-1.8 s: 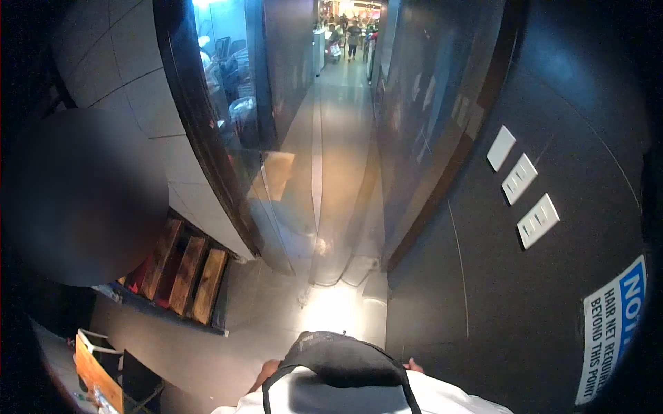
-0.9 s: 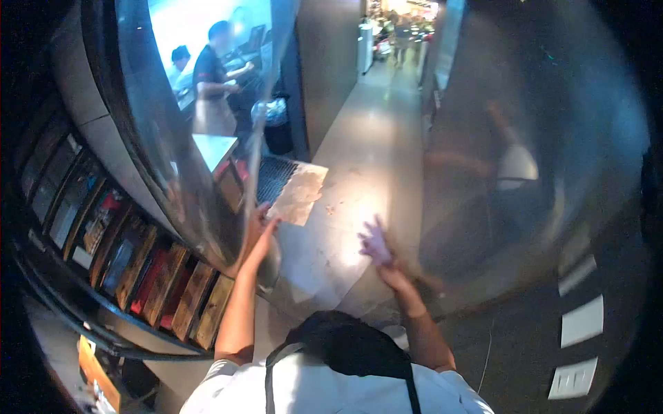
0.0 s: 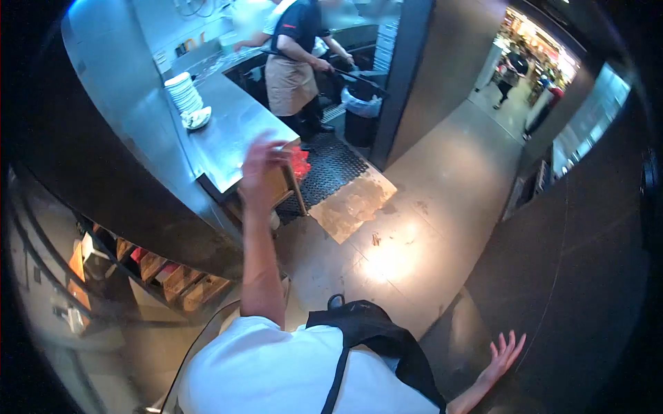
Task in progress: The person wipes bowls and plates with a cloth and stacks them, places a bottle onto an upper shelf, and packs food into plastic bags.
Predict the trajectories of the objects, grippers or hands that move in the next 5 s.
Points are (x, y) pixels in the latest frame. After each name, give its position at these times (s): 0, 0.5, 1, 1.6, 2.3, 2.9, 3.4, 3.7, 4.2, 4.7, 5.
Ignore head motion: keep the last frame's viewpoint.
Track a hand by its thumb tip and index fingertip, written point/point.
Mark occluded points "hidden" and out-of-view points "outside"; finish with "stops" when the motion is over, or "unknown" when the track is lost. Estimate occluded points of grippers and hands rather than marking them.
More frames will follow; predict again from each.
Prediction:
left hand: (261, 145)/(271, 133) (316, 307)/(314, 308) (343, 279)/(340, 279) (341, 274)/(339, 275) (328, 247)/(328, 250) (322, 263)/(320, 268) (334, 256)/(335, 260) (330, 268)/(327, 271) (334, 264)/(333, 267) stops
right hand: (515, 344)/(525, 333) (441, 326)/(439, 329) (463, 260)/(460, 264) (438, 286)/(438, 291) (431, 266)/(429, 272) (425, 285)/(425, 288) (426, 279)/(426, 282) (429, 276)/(430, 282) (428, 281)/(428, 284) (425, 281)/(424, 284) (423, 277)/(424, 281)

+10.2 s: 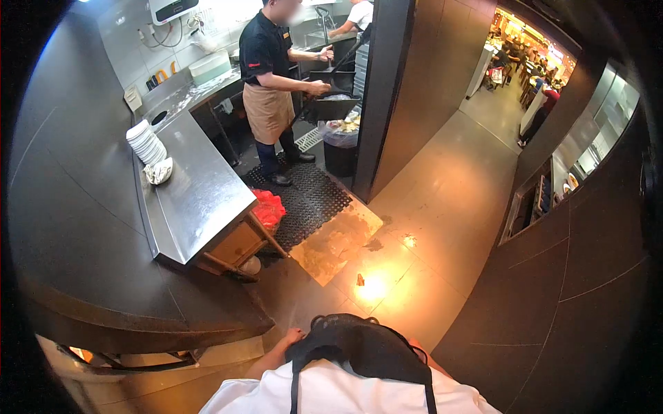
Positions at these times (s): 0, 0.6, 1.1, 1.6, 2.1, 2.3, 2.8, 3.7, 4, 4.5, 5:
left hand: (306, 332)/(304, 333) (312, 329)/(311, 332) (310, 328)/(310, 331) (307, 331)/(307, 334) (314, 331)/(312, 330) (314, 333)/(313, 333) (315, 328)/(312, 330) (232, 203)/(233, 199) (223, 203)/(220, 200) (230, 192)/(227, 189) (231, 199)/(226, 193)
right hand: (398, 340)/(402, 343) (403, 340)/(404, 341) (400, 339)/(401, 340) (401, 339)/(404, 341) (402, 333)/(404, 333) (399, 332)/(397, 327) (413, 326)/(413, 328) (362, 245)/(362, 248) (365, 249)/(365, 254) (349, 203)/(349, 208) (349, 230)/(351, 234)

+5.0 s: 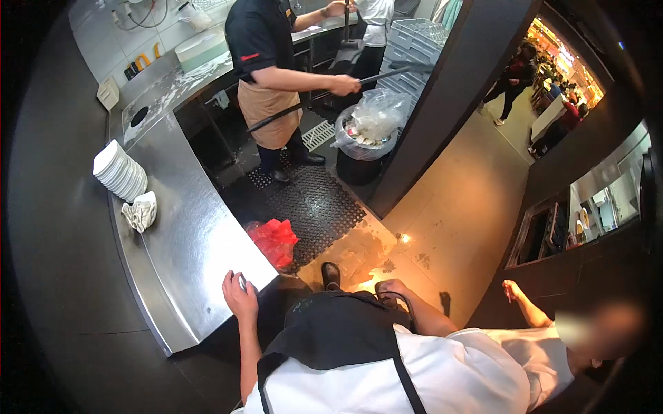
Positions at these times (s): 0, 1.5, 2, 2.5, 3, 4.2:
right hand: (379, 287)/(380, 290) (376, 302)/(375, 305) (382, 314)/(379, 314) (379, 312)/(377, 316) (381, 323)/(380, 320) (382, 323)/(379, 320)

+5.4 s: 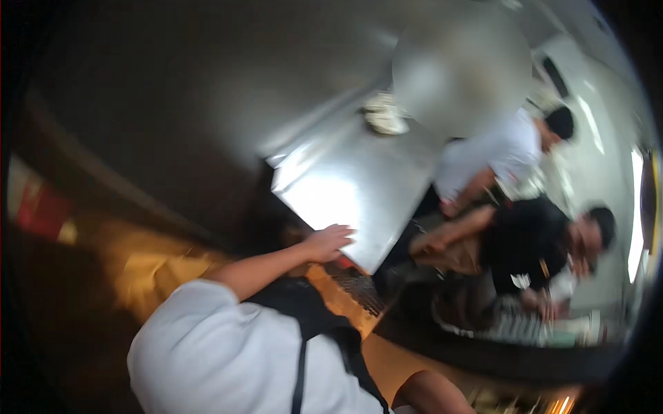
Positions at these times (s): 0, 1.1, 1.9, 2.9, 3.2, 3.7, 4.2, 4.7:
beige cloth: (383, 113) (383, 113) (383, 113) (383, 113) (383, 118) (386, 130) (438, 134) (450, 123)
white square bowl: (392, 120) (392, 120) (392, 120) (392, 120) (386, 128) (387, 132) (387, 137) hidden
left hand: (340, 253)/(351, 242) (338, 219)/(340, 215) (346, 200)/(340, 199) (422, 159)/(419, 153) (413, 145)/(403, 135) (407, 154)/(402, 145) (419, 144)/(416, 136) (454, 128)/(442, 121)
right hand: (440, 385)/(429, 370) (389, 253)/(387, 250) (438, 245)/(432, 244) (411, 121)/(411, 104) (396, 127)/(391, 117) (403, 140)/(398, 130) (447, 118)/(441, 119) (464, 116)/(457, 106)

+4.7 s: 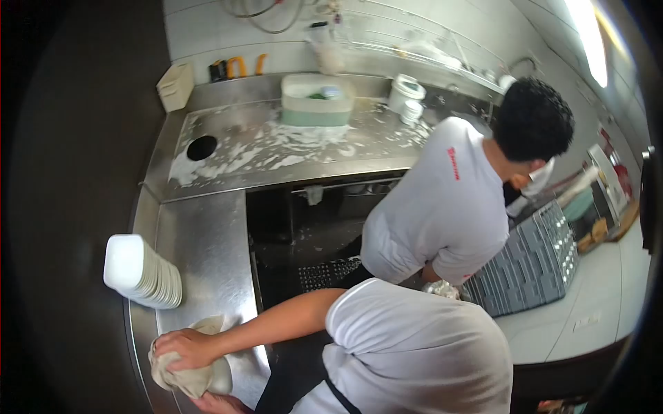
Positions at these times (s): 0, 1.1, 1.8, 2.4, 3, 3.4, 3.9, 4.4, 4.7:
beige cloth: (184, 364) (113, 265) (113, 266) (149, 179) (120, 230) (137, 298) (147, 313) (121, 285) (139, 282)
white square bowl: (124, 261) (124, 261) (123, 264) (122, 258) (111, 246) (119, 324) (157, 389) (180, 376) (172, 369)
left hand: (191, 374)/(178, 373) (194, 354)/(180, 355) (145, 269)/(135, 280) (149, 247)/(138, 247) (110, 247)/(113, 247) (134, 332)/(143, 328) (175, 373)/(168, 373) (197, 356)/(190, 358) (169, 318)/(158, 325)
right hand: (175, 371)/(160, 358) (124, 282)/(107, 263) (129, 254)/(112, 255) (159, 156)/(143, 167) (128, 247)/(109, 230) (123, 297)/(118, 309) (133, 316)/(125, 318) (128, 297)/(113, 280) (122, 282)/(127, 286)

